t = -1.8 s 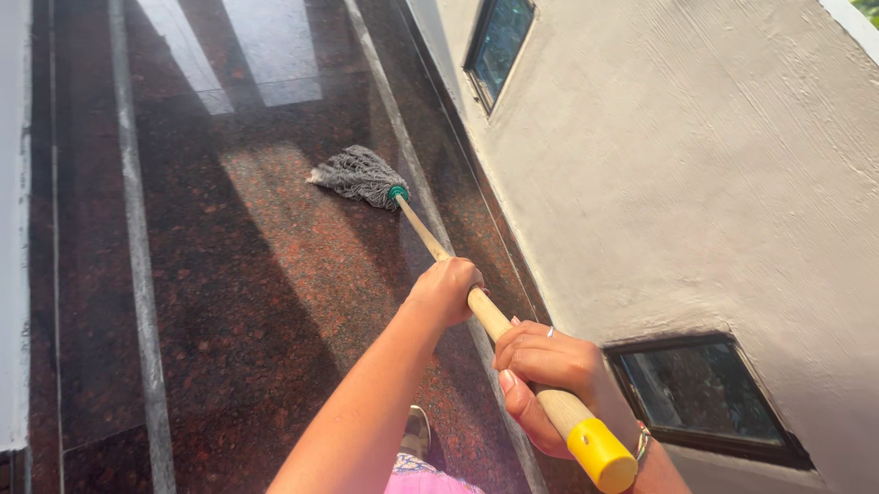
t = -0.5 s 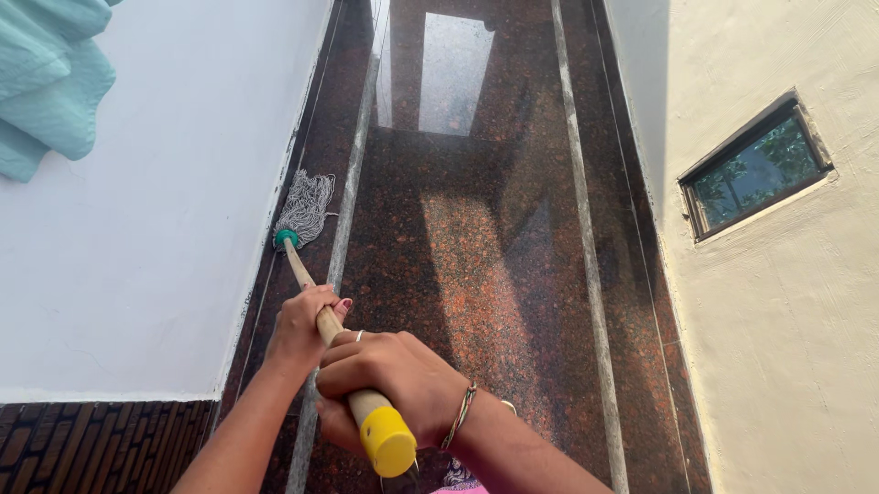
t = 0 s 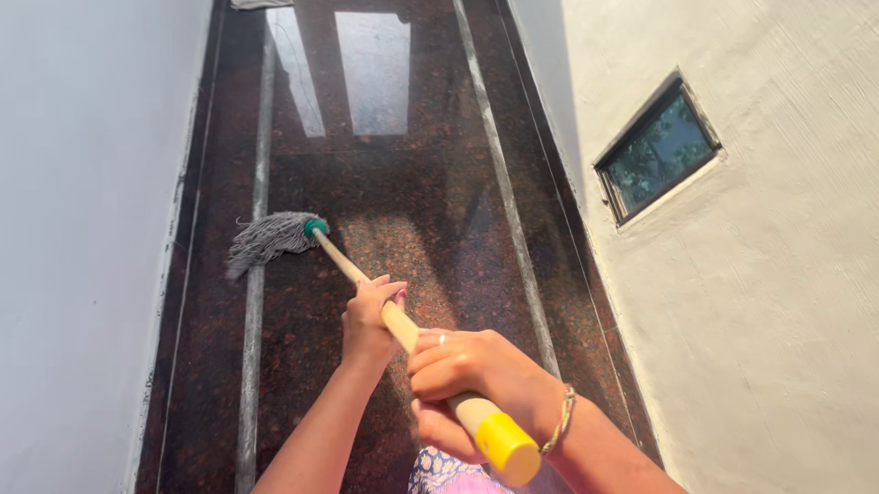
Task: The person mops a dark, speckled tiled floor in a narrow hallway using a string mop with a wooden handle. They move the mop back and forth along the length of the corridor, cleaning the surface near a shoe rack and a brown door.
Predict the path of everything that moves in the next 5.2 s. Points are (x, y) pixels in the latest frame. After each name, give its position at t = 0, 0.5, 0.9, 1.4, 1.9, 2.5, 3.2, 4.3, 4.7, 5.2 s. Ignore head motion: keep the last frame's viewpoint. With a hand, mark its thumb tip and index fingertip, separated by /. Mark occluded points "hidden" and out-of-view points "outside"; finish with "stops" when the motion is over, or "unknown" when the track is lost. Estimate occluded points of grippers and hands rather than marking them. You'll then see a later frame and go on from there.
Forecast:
string mop with wooden handle: (393, 317) (606, 316) (522, 287) (262, 230) (298, 225) (614, 267) (532, 301) (391, 373) (650, 442) outside
left hand: (402, 294)/(402, 285) (608, 321)/(578, 314) (517, 296)/(501, 288) (295, 239)/(275, 247) (317, 226)/(319, 219) (605, 271)/(604, 266) (521, 301)/(515, 297) (397, 331)/(395, 327) (618, 397)/(621, 391) (676, 468)/(664, 451)
right hand: (429, 424)/(454, 405) (662, 390)/(661, 404) (565, 337)/(569, 362) (254, 258)/(262, 265) (312, 265)/(337, 256) (677, 333)/(686, 353) (556, 367)/(562, 382) outside outside outside

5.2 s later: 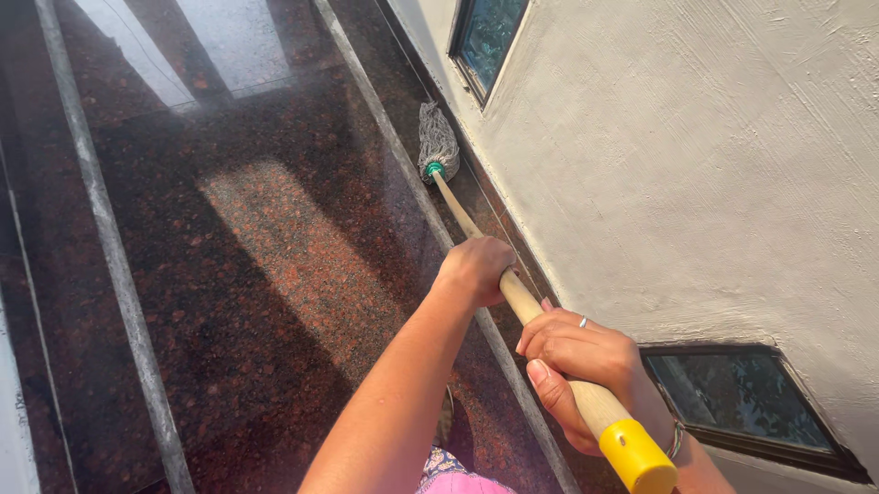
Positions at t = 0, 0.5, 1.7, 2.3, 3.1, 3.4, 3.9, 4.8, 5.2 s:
string mop with wooden handle: (511, 284) (254, 364) (443, 371) (565, 412) outside outside outside outside outside
left hand: (511, 283)/(501, 274) (292, 329)/(276, 339) (444, 337)/(446, 320) (532, 382)/(531, 367) outside outside (401, 451)/(387, 466) (613, 457)/(608, 444) (448, 486)/(435, 492)
right hand: (533, 364)/(536, 370) outside outside outside outside outside outside outside outside

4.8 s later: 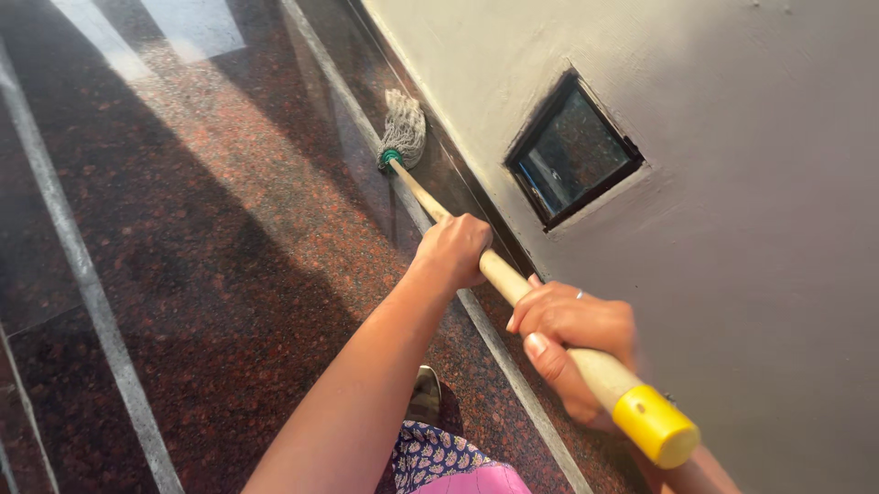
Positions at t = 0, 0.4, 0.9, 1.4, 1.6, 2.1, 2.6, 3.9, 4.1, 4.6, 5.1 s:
string mop with wooden handle: (492, 265) (305, 329) (92, 402) (211, 326) (329, 304) (515, 346) (560, 458) outside outside outside outside
left hand: (482, 266)/(477, 255) (333, 303)/(320, 309) (158, 347)/(144, 366) (257, 275)/(255, 291) (362, 265)/(353, 274) (511, 320)/(499, 318) (529, 410)/(528, 400) (139, 483)/outside (256, 464)/(245, 479) outside outside
right hand: (529, 337)/(541, 356) (296, 442)/(330, 438) outside (231, 448)/(254, 438) (358, 430)/(390, 424) outside outside outside outside outside outside

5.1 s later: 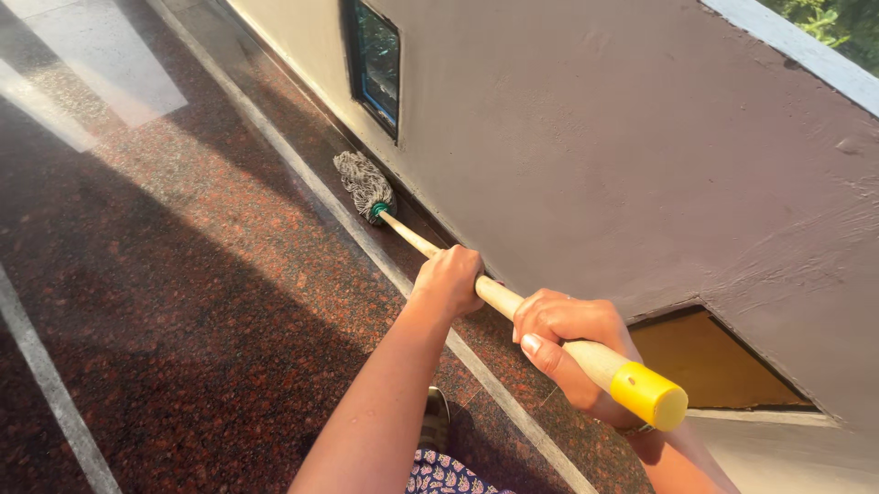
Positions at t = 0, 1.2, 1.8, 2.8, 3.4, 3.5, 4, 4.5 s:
string mop with wooden handle: (486, 288) outside (345, 330) (322, 359) outside outside (218, 336) (455, 278)
left hand: (491, 288)/(471, 283) (70, 354)/(59, 370) (366, 291)/(353, 304) (343, 354)/(326, 343) (74, 449)/(76, 453) (86, 435)/(87, 431) (271, 294)/(272, 279) (474, 257)/(467, 253)
right hand: (526, 345)/(552, 363) (8, 475)/(29, 440) (371, 460)/(421, 433) (339, 437)/(375, 443) outside outside (230, 481)/(241, 441) (465, 378)/(504, 389)

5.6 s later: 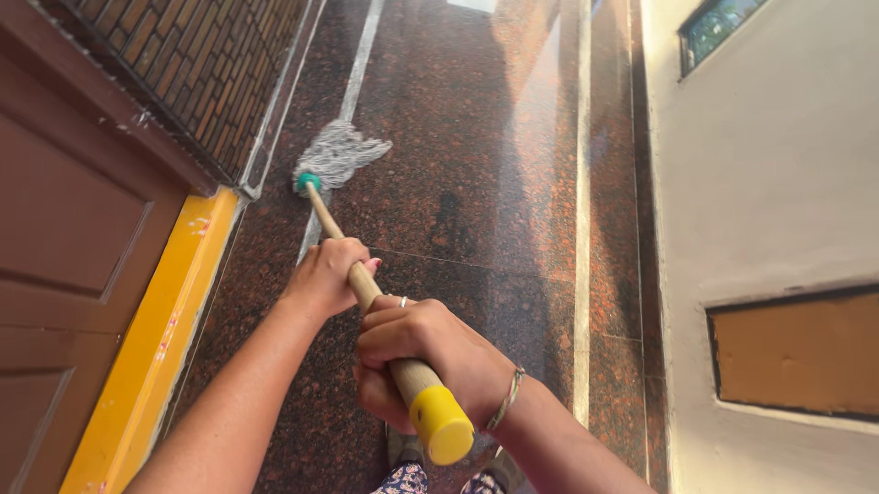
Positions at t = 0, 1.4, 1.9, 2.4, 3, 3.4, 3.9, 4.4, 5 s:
string mop with wooden handle: (360, 276) (739, 276) (627, 269) (374, 262) (537, 219) (659, 120) (644, 103) (487, 95) (395, 125)
left hand: (378, 263)/(362, 271) (679, 282)/(677, 272) (585, 279)/(581, 263) (380, 256)/(362, 262) (529, 215)/(515, 228) (645, 147)/(628, 151) (618, 143)/(608, 141) (484, 127)/(472, 128) (399, 144)/(395, 135)
right hand: (373, 401)/(400, 380) (854, 340)/(873, 379) (736, 339)/(769, 371) (411, 332)/(437, 337) (599, 318)/(651, 307) (705, 102)/(732, 137) (676, 85)/(684, 107) (508, 92)/(521, 101) (441, 166)/(456, 145)

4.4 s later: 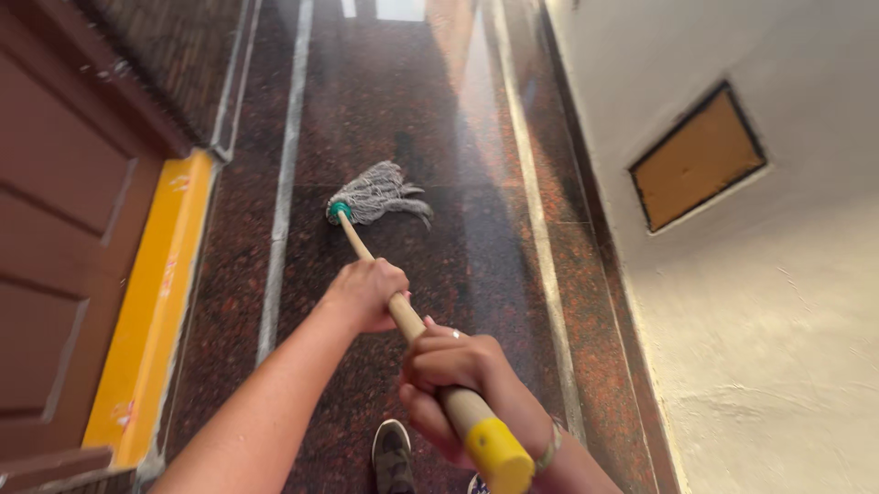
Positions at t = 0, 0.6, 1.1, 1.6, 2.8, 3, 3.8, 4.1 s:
string mop with wooden handle: (400, 306) (281, 383) (548, 328) (649, 310) (291, 300) (353, 283) (679, 339) (596, 352)
left hand: (409, 299)/(396, 299) (307, 346)/(302, 331) (529, 319)/(538, 304) (615, 315)/(616, 303) (313, 282)/(298, 290) (371, 266)/(356, 278) (645, 340)/(643, 332) (572, 353)/(571, 336)
right hand: (406, 402)/(426, 406) outside (620, 488)/(664, 489) (729, 383)/(745, 419) (324, 411)/(338, 388) (409, 386)/(427, 362) (756, 424)/(769, 463) (671, 434)/(679, 465)

